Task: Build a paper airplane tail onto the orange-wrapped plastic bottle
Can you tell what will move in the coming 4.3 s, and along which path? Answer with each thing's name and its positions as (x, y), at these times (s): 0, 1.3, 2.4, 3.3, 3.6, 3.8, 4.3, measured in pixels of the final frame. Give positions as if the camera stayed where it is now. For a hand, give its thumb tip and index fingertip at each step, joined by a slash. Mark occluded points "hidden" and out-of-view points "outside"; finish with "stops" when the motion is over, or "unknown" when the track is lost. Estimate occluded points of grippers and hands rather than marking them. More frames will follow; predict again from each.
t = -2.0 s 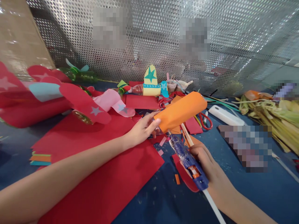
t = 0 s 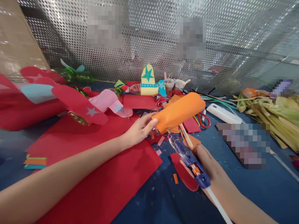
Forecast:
blue hot glue gun: (192, 163) (187, 166) (217, 162) (216, 173) stops
red rounded paper wing: (183, 172) (183, 172) (183, 172) (170, 143) (170, 142) (170, 143) (168, 140)
right hand: (188, 161)/(193, 165) (183, 165)/(191, 169) (217, 167)/(210, 152) (176, 132)/(171, 131) (176, 130)/(176, 130) (176, 130)/(177, 130) (176, 128)/(175, 128)

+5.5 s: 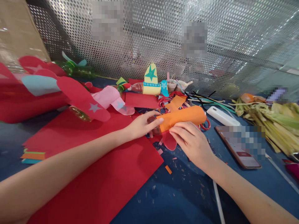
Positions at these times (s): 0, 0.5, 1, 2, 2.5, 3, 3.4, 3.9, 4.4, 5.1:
orange-wrapped plastic bottle: (179, 118) (182, 109) (188, 110) (164, 104) (165, 114) (162, 119) (161, 119) (172, 118) (169, 120) (165, 127)
red rounded paper wing: (169, 140) (179, 133) (183, 135) (191, 113) (198, 114) (190, 118) (189, 118) (194, 106) (185, 107) (175, 112)
left hand: (164, 120)/(163, 118) (163, 115)/(162, 111) (171, 124)/(166, 113) (174, 128)/(169, 112) (185, 142)/(178, 124) (174, 124)/(169, 114) (174, 123)/(169, 113) (161, 104)/(149, 89) (162, 119)/(157, 103) (155, 135)/(160, 112)
right hand: (174, 133)/(169, 132) (192, 124)/(193, 123) (190, 126)/(191, 129) (215, 107)/(203, 109) (191, 129)/(182, 119) (183, 133)/(181, 119) (182, 133)/(180, 120) (196, 115)/(184, 124) (211, 111)/(206, 114) (189, 123)/(188, 118)

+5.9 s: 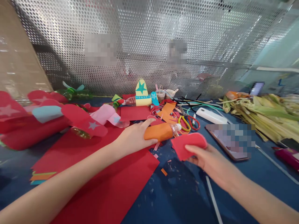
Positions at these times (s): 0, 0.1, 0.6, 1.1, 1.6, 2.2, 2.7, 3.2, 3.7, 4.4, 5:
orange-wrapped plastic bottle: (155, 133) (155, 134) (157, 138) (156, 138) (154, 138) (153, 138) (154, 137) (156, 136) (160, 132) (166, 136) (166, 136)
blue hot glue gun: (205, 172) (205, 172) (205, 172) (205, 172) (205, 172) (205, 172) (205, 172) (207, 162) (226, 155) (207, 177) (207, 177)
red rounded paper wing: (188, 146) (180, 154) (174, 161) (174, 165) (168, 153) (168, 152) (174, 168) (178, 169) stops
left hand: (156, 139)/(153, 120) (157, 140)/(154, 122) (162, 152)/(162, 127) (163, 144)/(163, 123) (163, 140)/(161, 124) (165, 142)/(158, 130) (161, 149)/(157, 124) (164, 143)/(159, 128) (167, 139)/(161, 119) (175, 141)/(170, 128) (174, 141)/(170, 127)
right hand: (185, 144)/(183, 140) (179, 152)/(179, 143) (179, 169)/(184, 168) (179, 151)/(177, 152) (174, 141)/(173, 140) (173, 139)/(175, 138) (177, 151)/(176, 150) (219, 172)/(211, 156) (224, 163)/(222, 152) (194, 174)/(204, 177) (195, 169)/(203, 176)

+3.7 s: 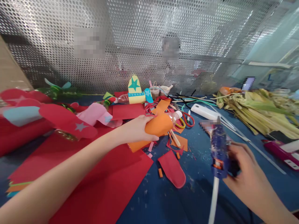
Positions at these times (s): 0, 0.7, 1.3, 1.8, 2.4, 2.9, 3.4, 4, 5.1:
orange-wrapped plastic bottle: (153, 131) (159, 135) (160, 136) stops
blue hot glue gun: (220, 152) (200, 177) (200, 177) (201, 175) (201, 173) (201, 174) (203, 176) (206, 175) (211, 171)
left hand: (160, 138)/(155, 117) (168, 140)/(164, 126) (168, 141)/(164, 126) (167, 140)/(163, 125) (169, 141)/(162, 124) (168, 142)/(164, 129) (169, 142)/(163, 127) stops
right hand: (217, 160)/(216, 149) (188, 174)/(197, 176) (189, 169)/(197, 175) (191, 168)/(201, 178) (194, 167)/(200, 176) (194, 172)/(200, 179) (193, 175)/(196, 174) (199, 174)/(199, 175) (203, 168)/(210, 177)

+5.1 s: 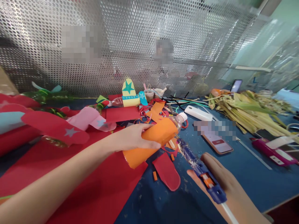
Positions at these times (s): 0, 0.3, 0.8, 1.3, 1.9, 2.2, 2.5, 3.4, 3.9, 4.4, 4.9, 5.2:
orange-wrapped plastic bottle: (153, 141) (153, 141) (151, 136) (149, 138) (149, 140) (149, 140) (148, 140) (148, 139) (148, 139) (147, 138) (152, 139) (155, 140)
blue hot glue gun: (203, 172) (207, 172) (195, 157) (192, 158) stops
red rounded paper wing: hidden hidden hidden hidden (147, 124) (147, 123) (146, 123) (147, 123) (147, 123) (149, 122) (156, 123) (158, 124)
red rounded paper wing: (166, 171) (166, 171) (166, 171) (167, 172) (163, 157) (164, 155) (161, 155) (163, 151) (164, 150) (166, 150) (170, 155) (170, 159)
left hand: (163, 143)/(157, 131) (163, 145)/(155, 129) (158, 145)/(150, 121) (155, 147)/(151, 124) (155, 145)/(153, 126) (157, 141)/(152, 126) (157, 139)/(152, 126) (157, 144)/(152, 126) (156, 142)/(152, 127) (156, 142)/(153, 126) (157, 149)/(155, 126) (158, 153)/(159, 126)
right hand: (196, 169)/(202, 178) (197, 166)/(205, 174) (202, 165)/(199, 155) (165, 156)/(163, 158) (170, 144)/(167, 145) (171, 142)/(167, 144) (169, 142)/(168, 143) (169, 140)/(169, 142) (169, 139)/(169, 141) (168, 140)/(171, 140) (172, 144)/(174, 133) (169, 149)/(168, 125)

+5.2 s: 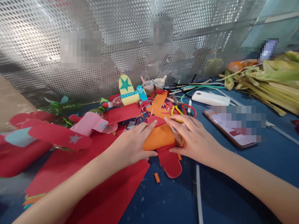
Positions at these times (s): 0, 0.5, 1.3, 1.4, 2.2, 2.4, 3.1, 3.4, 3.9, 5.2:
orange-wrapped plastic bottle: (154, 139) (153, 141) (154, 141) (154, 140) (147, 136) (148, 137) (147, 124) (149, 120) (154, 120) (155, 141)
red rounded paper wing: (156, 121) (157, 119) (158, 122) (157, 122) (149, 122) (150, 123) (153, 99) (154, 97) (157, 103) (155, 108)
red rounded paper wing: (170, 162) (169, 165) (168, 164) (167, 163) (162, 160) (161, 162) (158, 142) (158, 139) (170, 137) (191, 142)
left hand: (158, 153)/(158, 123) (156, 154)/(157, 126) (159, 149)/(156, 125) (158, 148)/(156, 125) (153, 140)/(149, 117) (150, 138)/(149, 117) (126, 134)/(136, 110) (127, 127)/(134, 102) (119, 108)/(140, 117) (153, 117)/(167, 131)
right hand: (172, 147)/(166, 121) (171, 148)/(165, 125) (170, 148)/(163, 125) (170, 148)/(164, 125) (177, 139)/(173, 115) (177, 136)/(171, 127) (186, 119)/(178, 112) (183, 120)/(181, 111) (193, 106)/(185, 106) (185, 140)/(174, 107)

